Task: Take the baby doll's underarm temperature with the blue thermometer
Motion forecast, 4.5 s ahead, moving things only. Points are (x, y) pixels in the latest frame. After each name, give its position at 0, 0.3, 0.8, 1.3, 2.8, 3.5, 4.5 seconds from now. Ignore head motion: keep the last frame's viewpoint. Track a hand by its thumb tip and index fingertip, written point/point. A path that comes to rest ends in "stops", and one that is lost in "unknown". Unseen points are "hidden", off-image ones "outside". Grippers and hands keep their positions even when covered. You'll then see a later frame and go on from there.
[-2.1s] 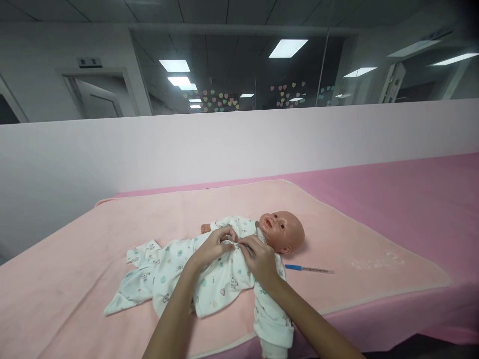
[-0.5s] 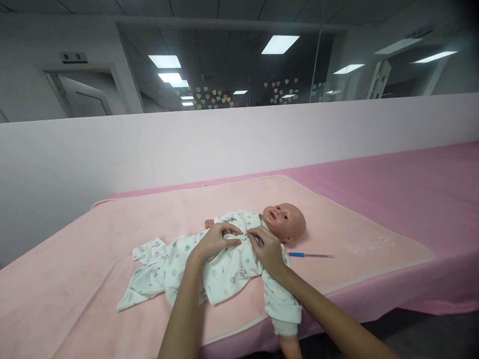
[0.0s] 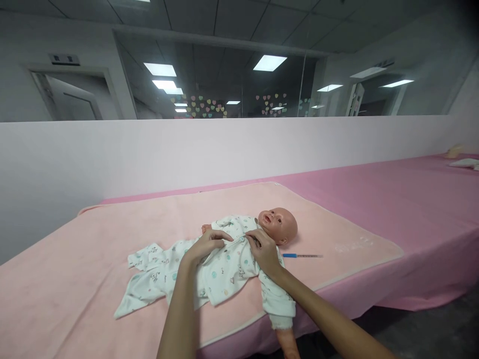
white patterned baby onesie: (210, 267) (211, 267) (213, 262) (215, 266) (218, 256) (225, 259) (221, 262)
left hand: (224, 246)/(235, 242) (217, 251)/(227, 246) (218, 251)/(224, 242) (221, 252)/(228, 249) (230, 255)/(229, 257) (225, 259)/(224, 248) (227, 259)/(228, 255)
right hand: (250, 236)/(246, 237) (253, 236)/(246, 235) (231, 252)/(226, 244) (233, 251)/(231, 248) (236, 250)/(235, 255) stops

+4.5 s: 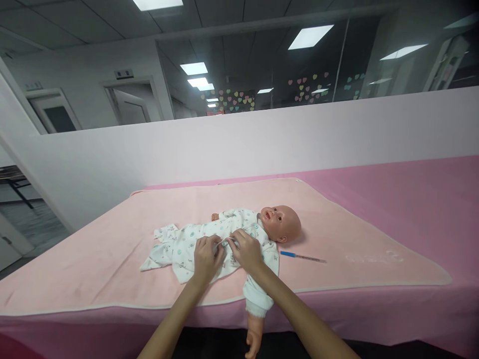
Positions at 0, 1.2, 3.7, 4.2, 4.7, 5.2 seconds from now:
right hand: (229, 238)/(231, 241) (231, 238)/(231, 240) (270, 262)/(266, 251) (310, 259)/(312, 248) (316, 254)/(313, 258) (314, 257)/(314, 262)

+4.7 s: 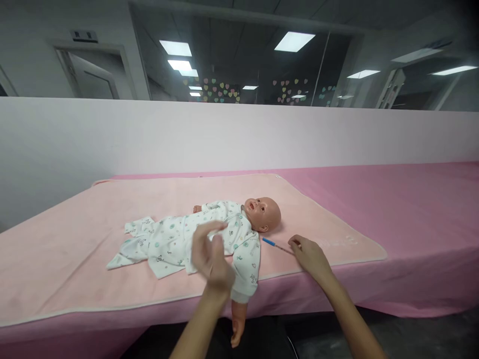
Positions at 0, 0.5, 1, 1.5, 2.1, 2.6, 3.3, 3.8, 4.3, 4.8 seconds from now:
thermometer with blue end: (280, 247) (280, 243) (274, 240) (243, 209) (255, 192) (241, 214) (277, 181) (290, 178) (315, 161) (268, 244)
left hand: (230, 213)/(234, 207) (239, 223)/(243, 219) (239, 224)/(243, 219) (238, 224)/(241, 218) (237, 226)/(241, 220) (239, 227)/(242, 223) (240, 227)/(243, 221) (239, 227)/(243, 222) (239, 228)/(243, 221) (240, 222)/(240, 220)
right hand: (293, 242)/(289, 246) (291, 245)/(290, 249) (267, 229)/(271, 245) (247, 172)/(248, 195) (282, 151)/(261, 172) (252, 180)/(245, 190) (251, 183)/(243, 190) (263, 179)/(256, 189) (277, 167)/(277, 197) (258, 240)/(273, 255)

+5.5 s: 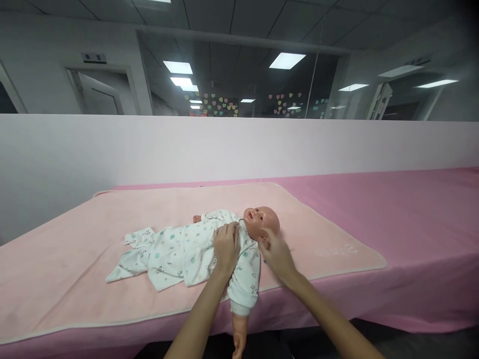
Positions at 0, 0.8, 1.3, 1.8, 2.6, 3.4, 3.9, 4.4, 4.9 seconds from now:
left hand: (237, 230)/(239, 227) (222, 239)/(224, 236) (221, 240)/(224, 236) (218, 239)/(219, 237) (223, 240)/(223, 236) (201, 250)/(204, 251) (204, 249)/(207, 246) (203, 248)/(207, 247) (207, 250)/(209, 250)
right hand: (260, 239)/(258, 230) (247, 232)/(241, 228) (233, 240)/(228, 236) (234, 239)/(230, 239) (235, 239)/(232, 239) stops

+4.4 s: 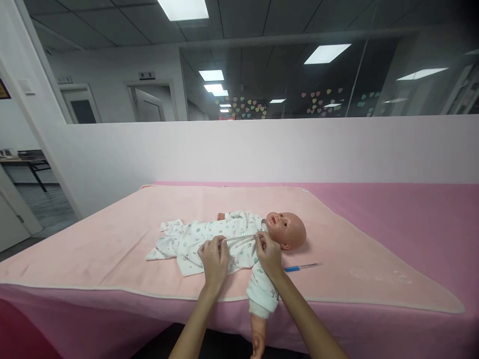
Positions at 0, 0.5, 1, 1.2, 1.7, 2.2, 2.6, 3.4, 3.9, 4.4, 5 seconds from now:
thermometer with blue end: (302, 266) (302, 266) (302, 266) (302, 266) (302, 266) (303, 265) (305, 255) hidden hidden hidden hidden
left hand: (225, 242)/(228, 242) (228, 245)/(229, 245) (228, 243)/(229, 246) (231, 244)/(231, 245) (209, 249)/(214, 242) (250, 226)/(255, 222) (243, 215)/(243, 221) (244, 206)/(244, 207) (210, 221)/(219, 226) (236, 210)/(235, 209) (233, 212)/(231, 212)
right hand: (258, 237)/(255, 239) (258, 237)/(255, 238) (258, 237)/(256, 238) (258, 237)/(256, 238) (261, 236)/(259, 231) (320, 267)/(308, 259) (323, 257)/(316, 259) (244, 208)/(247, 205) (263, 218)/(259, 221) (277, 214)/(273, 214) (283, 204)/(276, 212)

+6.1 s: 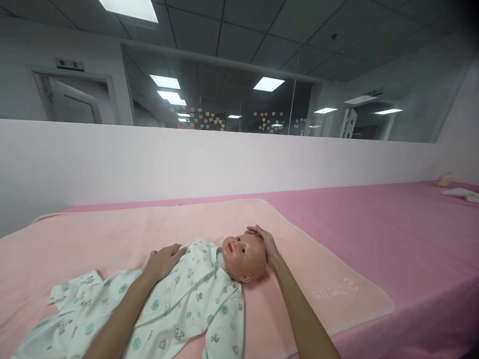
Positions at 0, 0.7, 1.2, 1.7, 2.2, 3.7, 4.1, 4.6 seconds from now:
white patterned baby onesie: (159, 305) (159, 305) (159, 305) (154, 313) (156, 313) (141, 319) (146, 316) (148, 319)
left hand: (185, 248)/(185, 251) (186, 249)/(185, 251) (186, 245)/(185, 243) (212, 258)/(214, 262) unknown
right hand: (254, 226)/(246, 231) (256, 227)/(250, 231) (250, 234)/(243, 238) (254, 233)/(249, 238) (205, 254)/(202, 259) (221, 275)/(215, 274) (219, 271)/(211, 265) (217, 268)/(207, 264)

